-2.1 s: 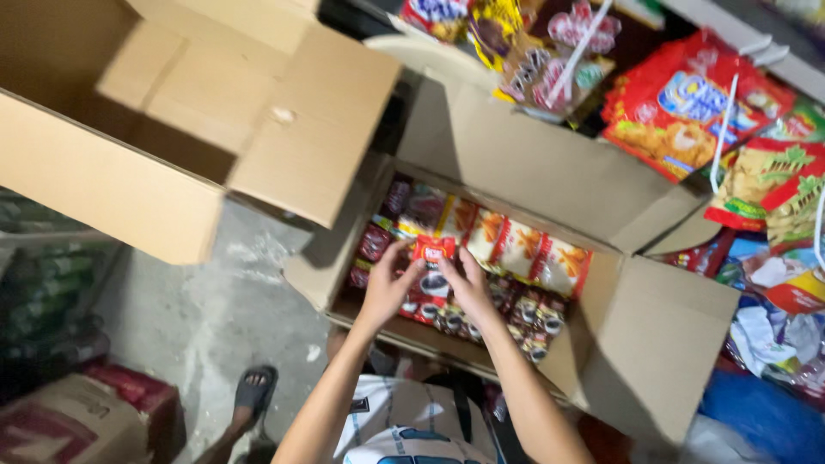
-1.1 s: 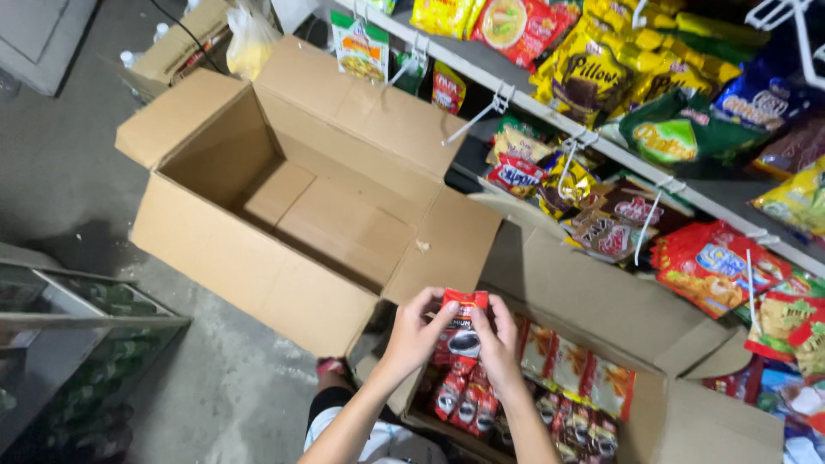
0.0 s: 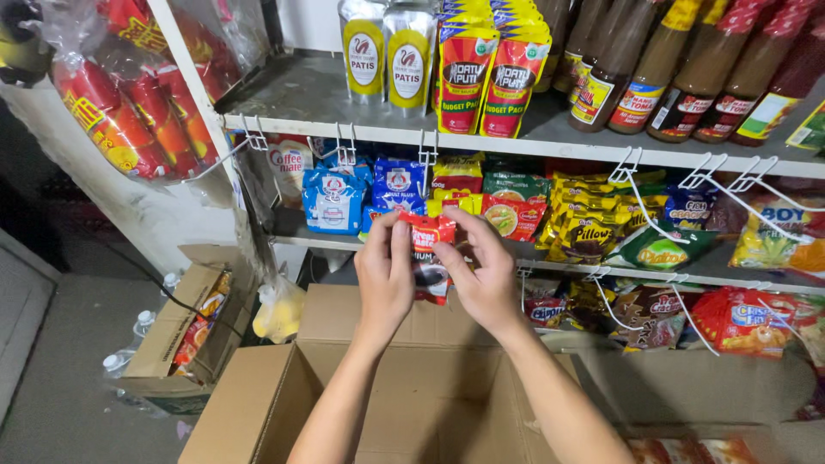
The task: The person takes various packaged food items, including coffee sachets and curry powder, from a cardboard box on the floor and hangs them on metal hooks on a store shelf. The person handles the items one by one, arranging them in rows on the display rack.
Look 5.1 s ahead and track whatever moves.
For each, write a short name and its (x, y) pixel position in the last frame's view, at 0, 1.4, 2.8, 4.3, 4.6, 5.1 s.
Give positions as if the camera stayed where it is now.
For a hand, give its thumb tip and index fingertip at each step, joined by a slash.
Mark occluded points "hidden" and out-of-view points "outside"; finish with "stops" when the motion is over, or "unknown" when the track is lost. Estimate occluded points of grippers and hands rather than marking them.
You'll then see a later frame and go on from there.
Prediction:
red Great Taste coffee sachet: (429, 258) (424, 226) (426, 190) stops
left hand: (400, 226)/(402, 218) (408, 168)/(404, 163) (417, 159)/(401, 153) (389, 319)/(379, 308) (390, 365)/(381, 357) (394, 416)/(394, 406)
right hand: (438, 247)/(449, 209) (431, 192)/(427, 164) (438, 184)/(437, 164) (450, 326)/(459, 298) (449, 369)/(451, 353) (462, 453)/(454, 448)

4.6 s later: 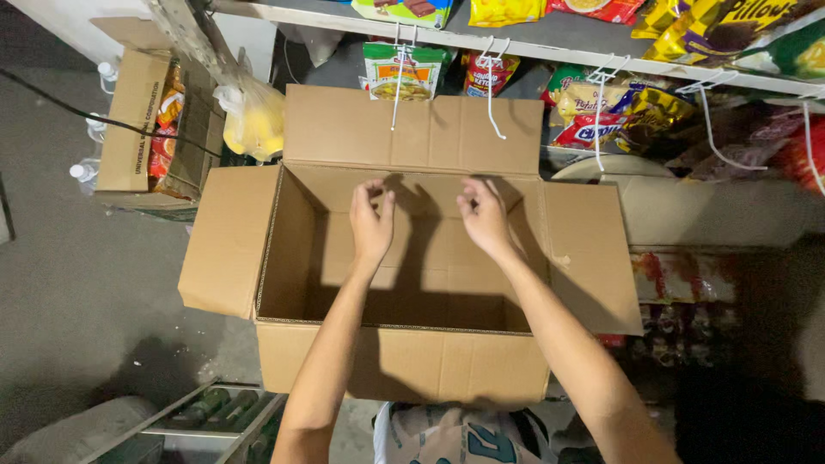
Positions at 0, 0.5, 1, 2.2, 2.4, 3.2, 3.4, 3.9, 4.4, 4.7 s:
green McCormick curry mix packet: (402, 72) (402, 72) (402, 72) (422, 199) (457, 206) (544, 204) (527, 200) (386, 142) outside outside
left hand: (391, 192)/(380, 183) (394, 238)/(394, 229) (366, 123)/(338, 91) (408, 208)/(401, 183) (444, 218)/(439, 195) (494, 198)/(482, 162) (467, 186)/(456, 154) (327, 121)/(314, 78) outside outside
right hand: (461, 198)/(465, 179) (460, 268)/(453, 263) (425, 127)/(448, 97) (452, 169)/(449, 161) (491, 175)/(486, 166) (587, 162)/(575, 150) (572, 161)/(562, 146) (445, 112)/(472, 68) outside outside

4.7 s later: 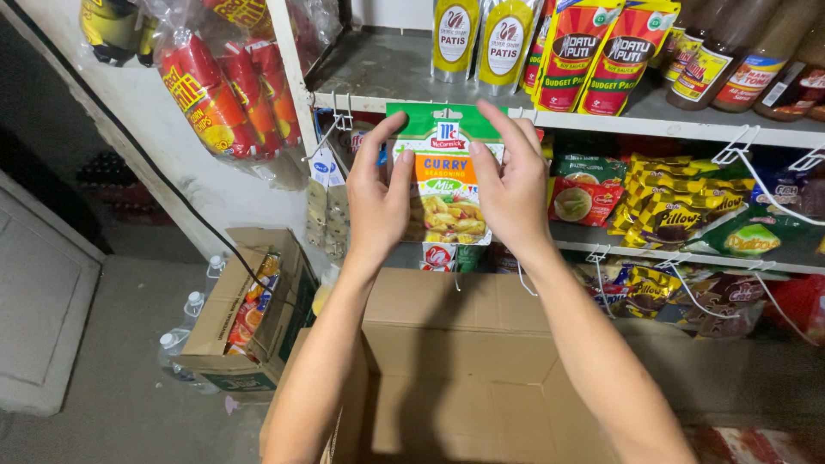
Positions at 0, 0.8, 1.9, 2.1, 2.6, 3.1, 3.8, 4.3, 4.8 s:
red and yellow Datu Puti pouch: (572, 55) (572, 55) (584, 48) (585, 49) (614, 35) (652, 134) (507, 330) (464, 331) (456, 335)
left hand: (407, 152)/(398, 117) (422, 168)/(415, 137) (567, 72)/(557, 33) (568, 74)/(559, 50) (596, 44)/(587, 13) (657, 112)/(639, 81) (496, 300)/(498, 299) (454, 306)/(456, 310) (443, 305)/(447, 309)
right hand: (473, 147)/(479, 106) (499, 208)/(498, 186) (590, 83)/(615, 48) (596, 81)/(616, 48) (632, 59)/(641, 34) (701, 91)/(670, 84) (515, 300)/(509, 301) (476, 310)/(472, 306) (467, 311)/(467, 301)

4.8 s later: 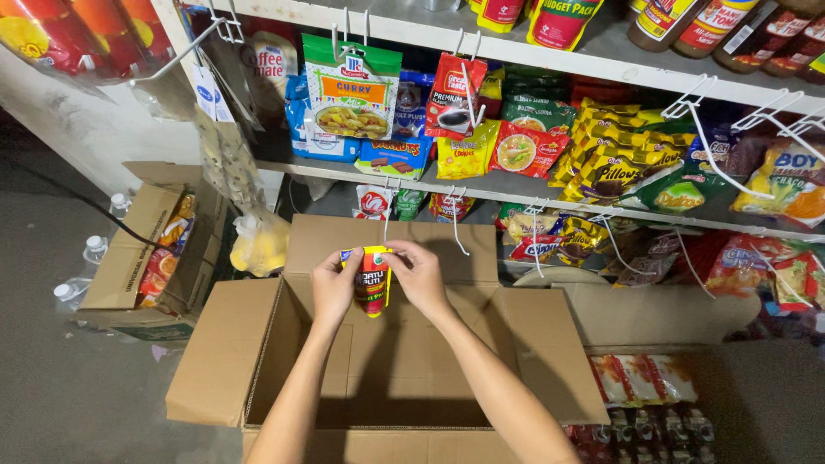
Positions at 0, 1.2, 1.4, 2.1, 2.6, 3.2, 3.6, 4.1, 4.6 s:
red and yellow Datu Puti pouch: (371, 281) (373, 210) (380, 200) stops
red and yellow Datu Puti pouch: (562, 18) (562, 18) (562, 18) (562, 18) (562, 18) (562, 18) outside (620, 8) (457, 222)
left hand: (359, 250)/(364, 253) (368, 194)/(363, 198) (368, 191)/(364, 192) (351, 166)/(342, 152) (624, 110)/(643, 65) outside outside (626, 14)/outside (453, 215)/(450, 204)
right hand: (385, 256)/(385, 246) (393, 235)/(387, 201) (392, 234)/(387, 193) (429, 223)/(423, 213) (594, 77)/(593, 60) outside outside (629, 30)/(642, 5) (468, 230)/(473, 210)

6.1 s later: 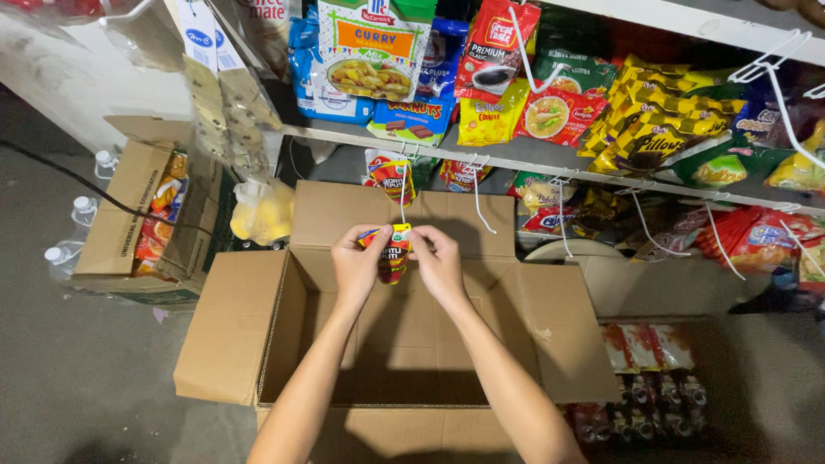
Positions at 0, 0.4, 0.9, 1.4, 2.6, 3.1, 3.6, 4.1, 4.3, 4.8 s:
red Great Taste coffee sachet: hidden hidden (420, 311) (420, 311) (418, 299) (431, 304) (447, 320) (524, 284) (575, 252) (587, 177)
red and yellow Datu Puti pouch: (391, 253) (389, 249) (390, 234) (395, 188) stops
left hand: (387, 227)/(386, 227) (381, 223)/(381, 224) (384, 207)/(380, 210) (388, 165)/(376, 170) (408, 309)/(400, 304) (414, 318)/(405, 314) (446, 317)/(437, 289) (474, 218)/(467, 210) (494, 148)/(484, 142) (507, 62)/(495, 73)
right hand: (412, 232)/(405, 232) (406, 227)/(402, 231) (405, 213)/(404, 216) (405, 173)/(403, 181) (419, 315)/(424, 304) (438, 311)/(435, 294) (442, 308)/(434, 286) (509, 216)/(501, 203) (530, 152)/(530, 135) (549, 71)/(545, 59)

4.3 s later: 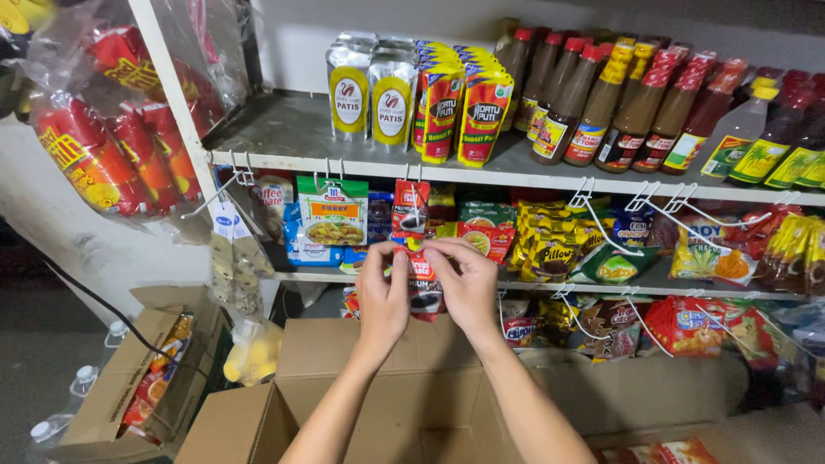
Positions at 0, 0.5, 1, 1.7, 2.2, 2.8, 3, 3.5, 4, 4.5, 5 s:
red Great Taste coffee sachet: (423, 282) (423, 246) (425, 256) (422, 209) stops
red and yellow Datu Puti pouch: (485, 120) (485, 120) (485, 120) (485, 120) (485, 120) (485, 120) (485, 120) (486, 108) (492, 116) (513, 126) (499, 249)
left hand: (403, 251)/(400, 250) (403, 207)/(401, 213) (406, 212)/(406, 227) (405, 188)/(395, 192) (408, 221)/(387, 209) (480, 255)/(473, 249) (495, 194)/(490, 180) (483, 138)/(463, 112) (481, 132)/(467, 111) (501, 148)/(484, 127) (489, 266)/(474, 241)
right hand: (430, 253)/(428, 244) (429, 208)/(426, 203) (429, 213)/(425, 209) (421, 188)/(436, 195) (437, 208)/(441, 218) (496, 211)/(494, 219) (502, 173)/(505, 175) (498, 131)/(515, 110) (494, 130)/(502, 122) (516, 141)/(524, 132) (511, 251)/(514, 242)

